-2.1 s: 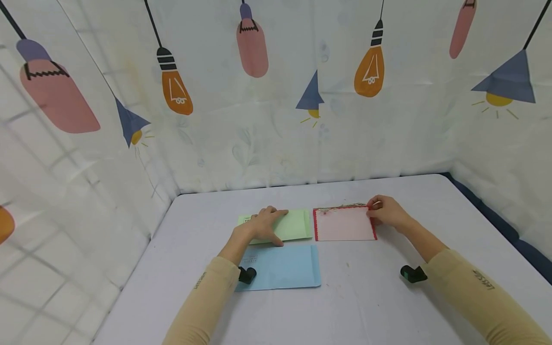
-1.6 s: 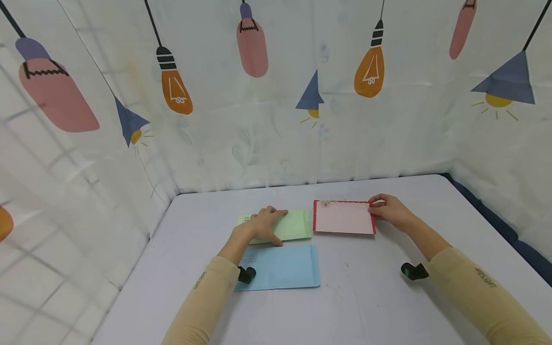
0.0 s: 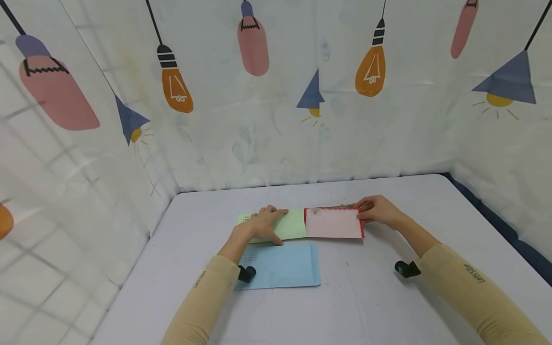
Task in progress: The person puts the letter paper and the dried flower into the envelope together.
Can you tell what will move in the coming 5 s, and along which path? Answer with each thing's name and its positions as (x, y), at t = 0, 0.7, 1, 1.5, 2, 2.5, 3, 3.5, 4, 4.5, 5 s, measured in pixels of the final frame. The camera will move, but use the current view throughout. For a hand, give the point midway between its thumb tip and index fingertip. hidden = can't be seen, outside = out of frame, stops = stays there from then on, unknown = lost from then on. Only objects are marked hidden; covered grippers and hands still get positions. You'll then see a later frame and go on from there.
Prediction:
pink letter paper with red border: (334, 223) (330, 223) (326, 222) (321, 222) (318, 222) (315, 222) (312, 222) (310, 223) (308, 224) hidden hidden
right hand: (349, 214) (345, 213) (341, 211) (332, 212) (326, 212) (318, 213) (312, 214) (308, 214) (304, 215) (300, 215) (307, 217)

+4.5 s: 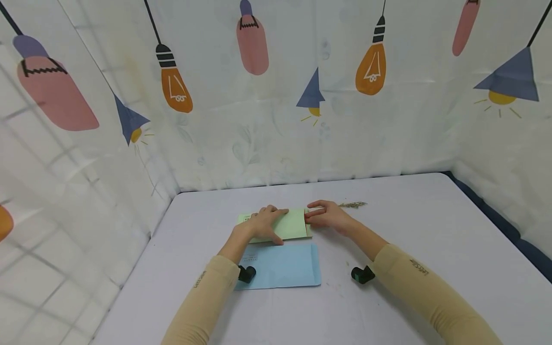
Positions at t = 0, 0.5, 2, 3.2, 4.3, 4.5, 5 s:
dried flower sprig: (347, 205) (347, 205) (347, 205) (339, 207) (336, 212) (334, 212) (324, 216)
right hand: (300, 214) (307, 216) (358, 203) (356, 206) (357, 207) (353, 208) (341, 212)

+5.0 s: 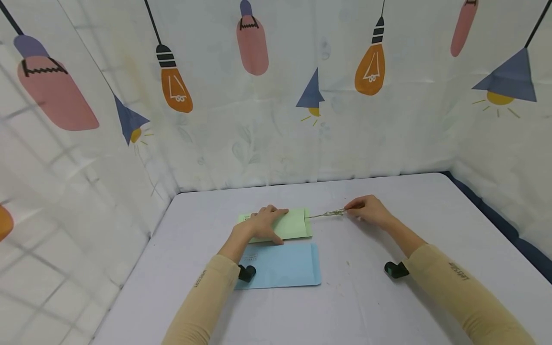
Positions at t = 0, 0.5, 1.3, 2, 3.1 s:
dried flower sprig: (326, 214) (320, 214) (314, 222) (311, 222) hidden
right hand: (340, 212) (331, 215) (319, 221) (310, 223) (309, 219)

